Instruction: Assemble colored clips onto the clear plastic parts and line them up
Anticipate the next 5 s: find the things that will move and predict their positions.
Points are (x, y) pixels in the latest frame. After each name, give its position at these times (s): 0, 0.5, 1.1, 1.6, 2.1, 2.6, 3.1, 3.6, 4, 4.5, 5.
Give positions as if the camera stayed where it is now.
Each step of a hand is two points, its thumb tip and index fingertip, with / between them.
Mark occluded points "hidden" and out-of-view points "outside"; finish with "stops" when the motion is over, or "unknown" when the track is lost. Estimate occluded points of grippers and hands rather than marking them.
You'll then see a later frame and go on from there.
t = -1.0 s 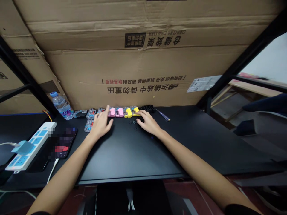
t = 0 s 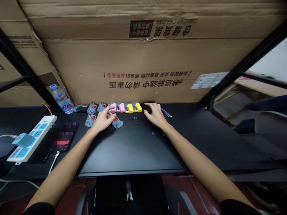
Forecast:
black plastic clip: hidden hidden hidden (152, 109) (126, 120) (123, 120) (124, 122) (125, 123) (125, 124) (127, 125) (124, 124)
left hand: (115, 114)/(116, 109) (120, 123)/(120, 110) (121, 125)/(123, 112) (117, 121)/(121, 111) (128, 130)/(127, 113) (126, 126)/(122, 113) (126, 130)/(124, 116) (127, 132)/(126, 117) (127, 132)/(127, 117) (129, 134)/(128, 118) (124, 129)/(126, 117)
right hand: (145, 110)/(143, 104) (148, 110)/(143, 104) (147, 112)/(145, 108) (147, 109)/(149, 109) (127, 123)/(130, 123) (140, 114)/(139, 115) (136, 125)/(135, 126) (133, 123)/(130, 123) (128, 122)/(128, 122) (128, 122)/(132, 117) (132, 116)/(132, 116)

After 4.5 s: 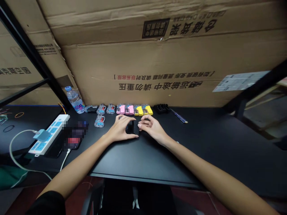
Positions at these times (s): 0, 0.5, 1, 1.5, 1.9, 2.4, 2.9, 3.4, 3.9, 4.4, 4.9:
black plastic clip: (135, 128) (133, 127) (133, 125) (131, 123) (130, 120) (131, 122) (136, 129) (136, 133) (134, 138) (136, 127) (136, 128)
left hand: (138, 137)/(137, 121) (132, 132)/(135, 120) (134, 132)/(135, 118) (132, 130)/(131, 118) (131, 128)/(131, 113) (132, 129)/(134, 114) (136, 138)/(139, 119) (136, 142)/(142, 123) (133, 148)/(144, 132) (133, 127)/(140, 123) (135, 131)/(139, 125)
right hand: (137, 125)/(141, 120) (142, 119)/(141, 119) (144, 123)/(142, 122) (142, 124)/(139, 123) (138, 128)/(134, 127) (141, 128)/(138, 128) (142, 128)/(135, 121) (142, 131)/(136, 127) (141, 135)/(134, 134) (142, 129)/(141, 127) (140, 130)/(140, 128)

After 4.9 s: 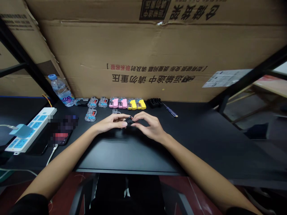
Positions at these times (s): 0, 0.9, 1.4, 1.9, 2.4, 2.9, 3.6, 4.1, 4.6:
clear plastic part with red and blue insides: (116, 113) (116, 113) (116, 113) (116, 113) (116, 113) (116, 113) (116, 113) (120, 118) (124, 111)
black plastic clip: (129, 122) (128, 122) (128, 123) (129, 124) (128, 122) (127, 119) (137, 114) (137, 118) (140, 118)
left hand: (127, 125)/(132, 119) (126, 124)/(133, 118) (126, 125)/(133, 120) (127, 126)/(133, 121) (127, 125)/(133, 119) (131, 129)/(128, 112) (117, 112)/(114, 106) (123, 122)/(115, 120) (125, 116)/(123, 118)
right hand: (132, 124)/(133, 122) (134, 124)/(132, 123) (133, 124)/(132, 122) (133, 124)/(132, 124) (133, 123)/(130, 123) (132, 116)/(129, 120) (137, 114)/(139, 117) (130, 120)/(133, 120) (132, 119)/(138, 125)

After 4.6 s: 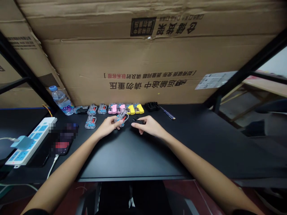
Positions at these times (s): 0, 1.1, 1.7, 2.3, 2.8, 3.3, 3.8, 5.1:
clear plastic part with red and blue insides: (122, 118) (126, 122) (126, 124) (128, 120) (123, 114) (123, 118) (123, 120) (133, 106)
black plastic clip: (139, 122) (135, 125) (135, 126) (134, 119) (129, 117) (128, 120) (128, 121) (137, 106)
left hand: (124, 121)/(122, 124) (126, 128)/(127, 126) (127, 130)/(128, 127) (121, 120)/(125, 110) (124, 120)/(123, 122) (126, 123)/(123, 128) (125, 122)/(121, 129) (114, 117)/(112, 119)
right hand: (131, 124)/(137, 130) (130, 129)/(129, 127) (129, 130)/(130, 128) (135, 115)/(136, 121) (131, 120)/(131, 121) (130, 120)/(133, 128) (127, 125)/(128, 124) (143, 106)/(143, 109)

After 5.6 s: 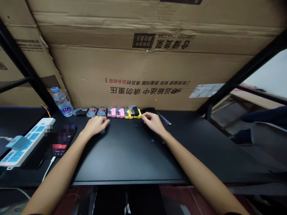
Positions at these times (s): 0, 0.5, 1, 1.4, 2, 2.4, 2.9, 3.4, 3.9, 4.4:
clear plastic part with red and blue insides: (103, 130) (120, 128) stops
left hand: (111, 121)/(107, 125) (119, 123)/(118, 126) (119, 127)/(119, 127) (119, 127)/(119, 127) (121, 128)/(120, 128) (120, 128)/(120, 128) (120, 126)/(119, 128) (118, 123)/(118, 125) stops
right hand: (142, 116)/(141, 120) (139, 121)/(137, 122) (136, 124)/(134, 125) (133, 127)/(131, 127) (136, 125)/(131, 125) (140, 126)/(131, 128) (136, 127)/(131, 127) (134, 126)/(131, 127) (134, 128)/(133, 128) (137, 127)/(134, 128)

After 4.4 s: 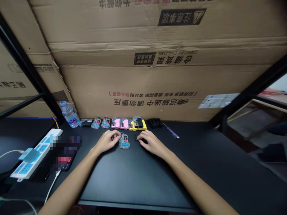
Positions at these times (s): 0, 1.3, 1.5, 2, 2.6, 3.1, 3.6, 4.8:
clear plastic part with red and blue insides: (124, 142) (120, 138) stops
black plastic clip: hidden (158, 128) (149, 127) (131, 138) (127, 137) (129, 140) (130, 141) (131, 142)
left hand: (120, 136)/(120, 137) (119, 136)/(121, 136) (125, 140)/(126, 131) (131, 147)/(128, 132) (129, 145)/(126, 132) (128, 148)/(128, 133) (129, 150)/(130, 134) (131, 151)/(130, 135)
right hand: (141, 140)/(138, 141) (155, 129)/(158, 129) (147, 129)/(148, 127) (133, 136)/(135, 134) (140, 135)/(136, 133) (135, 139)/(132, 138) (135, 137)/(131, 136) (132, 139)/(134, 135)

